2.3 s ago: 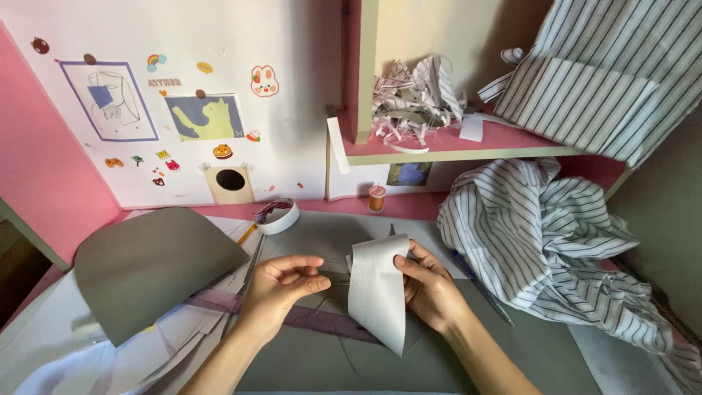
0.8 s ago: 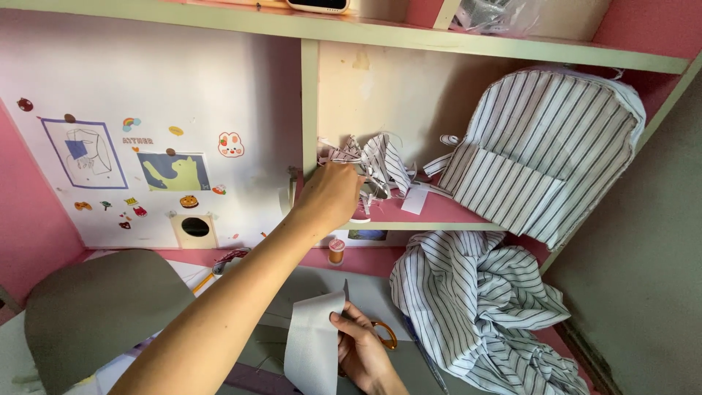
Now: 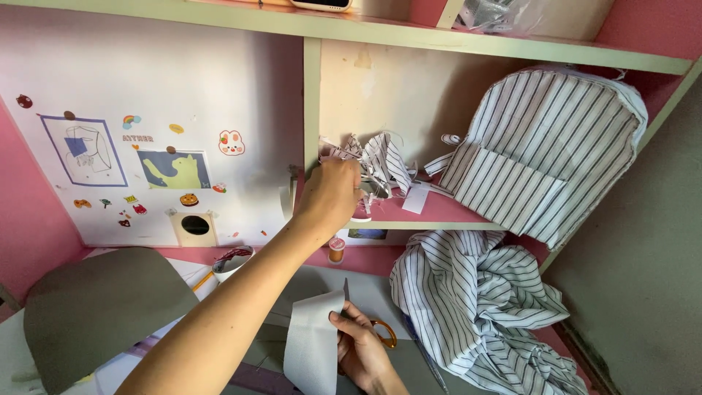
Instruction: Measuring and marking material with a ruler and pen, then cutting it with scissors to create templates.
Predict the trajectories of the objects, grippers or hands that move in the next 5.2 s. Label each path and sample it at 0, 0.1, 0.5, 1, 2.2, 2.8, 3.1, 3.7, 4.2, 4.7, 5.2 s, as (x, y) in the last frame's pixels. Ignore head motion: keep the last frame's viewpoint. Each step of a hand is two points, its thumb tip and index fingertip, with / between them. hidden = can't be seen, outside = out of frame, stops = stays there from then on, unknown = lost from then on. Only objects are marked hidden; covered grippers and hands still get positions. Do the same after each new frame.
gray fabric strip: (313, 342) (311, 342) (314, 342) (348, 336) outside outside outside outside stops
left hand: (357, 193)/(352, 193) (349, 186)/(344, 201) (368, 190)/(367, 186) (316, 352)/(310, 347) outside outside outside outside outside outside outside
right hand: (330, 316)/(329, 306) (329, 315)/(330, 305) (329, 314)/(330, 303) (384, 306)/(378, 299) outside outside outside outside stops

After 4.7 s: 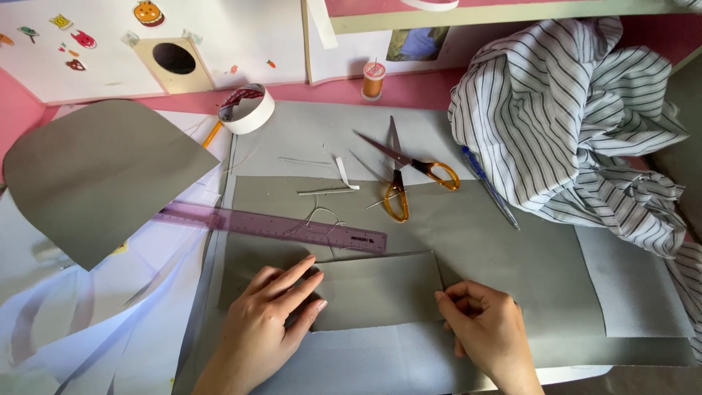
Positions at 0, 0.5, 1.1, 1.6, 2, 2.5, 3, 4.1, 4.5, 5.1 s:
gray fabric strip: (376, 292) (377, 293) (374, 294) (375, 297) (347, 324) (307, 325) (296, 313) (291, 294) stops
purple transparent ruler: (271, 226) (271, 226) (271, 226) (271, 226) (271, 226) (271, 226) (282, 234) (414, 170) (409, 176) (469, 136)
small white fabric trimmings: (342, 176) (342, 176) (342, 176) (342, 176) (342, 176) (342, 176) (342, 176) (351, 196) (346, 208) (405, 154)
left hand: (322, 302)/(319, 276) (323, 312)/(314, 272) (320, 333)/(313, 271) (320, 332)/(313, 271) (302, 305)/(299, 244) (220, 329)/(210, 270) (199, 262)/(178, 217) (355, 228)/(367, 207) (337, 226)/(348, 222) (400, 163)/(404, 158)
right hand: (438, 297)/(439, 310) (439, 296)/(440, 311) (439, 295)/(440, 311) (440, 297)/(442, 312) (391, 336)/(395, 341) (403, 312)/(406, 263) (343, 260)/(344, 224) (467, 228)/(469, 228) (466, 231)/(469, 228) (493, 219)/(497, 218)

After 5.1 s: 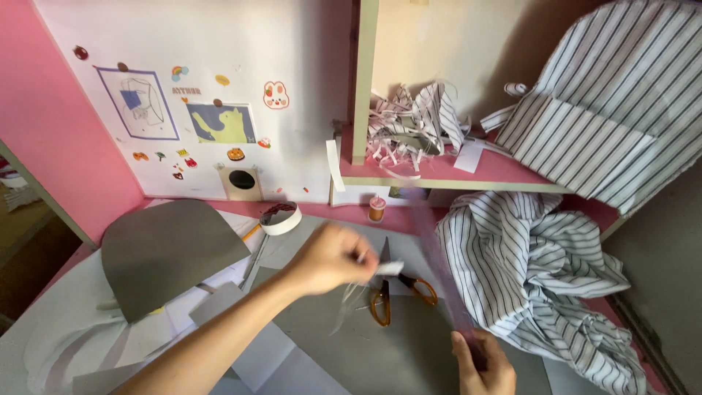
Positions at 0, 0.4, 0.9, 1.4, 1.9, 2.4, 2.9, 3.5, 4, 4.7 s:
purple transparent ruler: (437, 263) (487, 250) (484, 249) (460, 254) (457, 253) (443, 264) (471, 256) (477, 251) (475, 257) (449, 255)
small white fabric trimmings: (382, 270) (443, 87) hidden hidden hidden hidden hidden hidden hidden hidden
left hand: (371, 275)/(373, 271) (407, 104)/(423, 109) (417, 241)/(414, 244) (373, 315)/(385, 284) (356, 282)/(360, 289) (285, 327)/(282, 335) (380, 204)/(380, 213) (411, 156)/(416, 175) (394, 135)/(408, 142) (279, 315)/(272, 281)
right hand: (457, 336)/(462, 337) (479, 333)/(473, 344) (478, 335)/(475, 347) (465, 337)/(463, 348) (465, 337)/(462, 352) (456, 337)/(458, 345) (474, 333)/(472, 345) (476, 333)/(473, 343) (476, 333)/(472, 342) (460, 333)/(461, 340)

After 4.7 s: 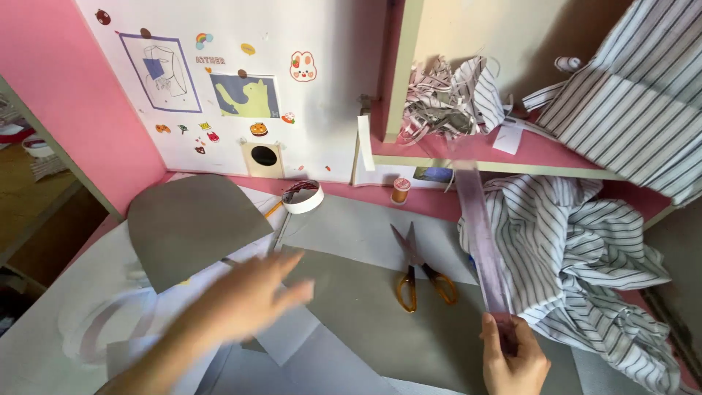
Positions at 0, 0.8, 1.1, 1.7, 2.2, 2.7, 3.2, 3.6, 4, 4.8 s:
gray fabric strip: (302, 343) (302, 343) (314, 346) (349, 307) (342, 322) (334, 329) stops
purple transparent ruler: (483, 236) (480, 237) (485, 238) (371, 271) (353, 318) (352, 323) (349, 327) (352, 324) (356, 320) (354, 312)
blue ballpoint pen: (476, 283) (476, 283) (476, 283) (476, 283) (476, 283) (476, 283) (476, 283) (476, 283) (476, 283) (496, 299)
left hand: (311, 288)/(301, 254) outside (271, 304)/(254, 260) (346, 223)/(349, 211) (362, 297)/(359, 244) (348, 323)/(356, 248) (346, 320)/(352, 248) (352, 314)/(359, 248) (357, 307)/(357, 238) (355, 307)/(361, 234)
right hand: (490, 316)/(489, 322) (485, 320)/(483, 330) (489, 323)/(487, 332) (418, 359)/(409, 354) (347, 361)/(356, 362) (381, 390)/(367, 353) outside/(365, 365) outside/(366, 355) (469, 318)/(480, 306) (510, 314)/(496, 279)

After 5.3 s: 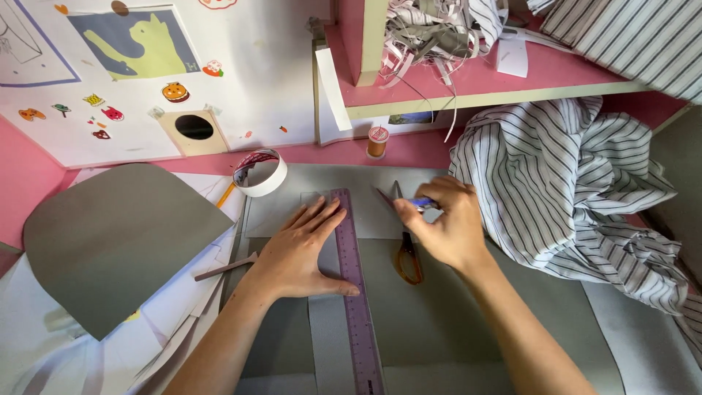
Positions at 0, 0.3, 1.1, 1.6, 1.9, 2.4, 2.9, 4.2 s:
blue ballpoint pen: (422, 204) (413, 188) (380, 201) (374, 208) (374, 217) (386, 263) (395, 295) (405, 368)
right hand: (393, 201)/(416, 214) (413, 157)/(383, 170) (362, 197)/(364, 197) (361, 203)/(361, 203) (361, 211)/(361, 214) (370, 248)/(374, 252) (373, 274)/(381, 281) (383, 334)/(390, 341)

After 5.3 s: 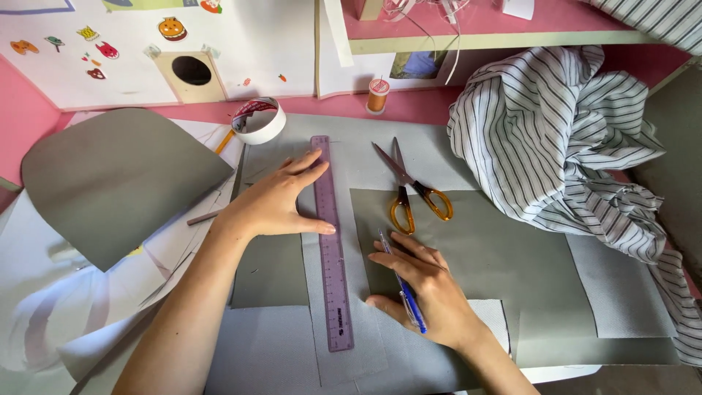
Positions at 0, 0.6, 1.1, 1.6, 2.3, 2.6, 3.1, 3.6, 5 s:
gray fabric strip: (344, 261) (344, 261) (327, 253) (328, 262) (335, 241) stops
purple transparent ruler: (330, 244) (303, 216) (229, 210) (246, 210) (335, 257) (351, 275) stops
blue ballpoint pen: (404, 285) (403, 288) (366, 350) (352, 354) (389, 326) (421, 325) (460, 286) (423, 205) (427, 260)
left hand: (332, 233)/(326, 164) (311, 188)/(322, 150) (237, 122)/(257, 115) (245, 135)/(239, 101) (341, 220)/(331, 155) (357, 255)/(347, 189) (352, 278)/(350, 194) stops
right hand: (368, 304)/(372, 258) (368, 306)/(371, 263) (363, 343)/(336, 336) (349, 377)/(333, 359) (344, 372)/(366, 284) (401, 338)/(387, 280) (436, 275)/(420, 262) (389, 192)/(389, 186) (400, 264)/(401, 288)

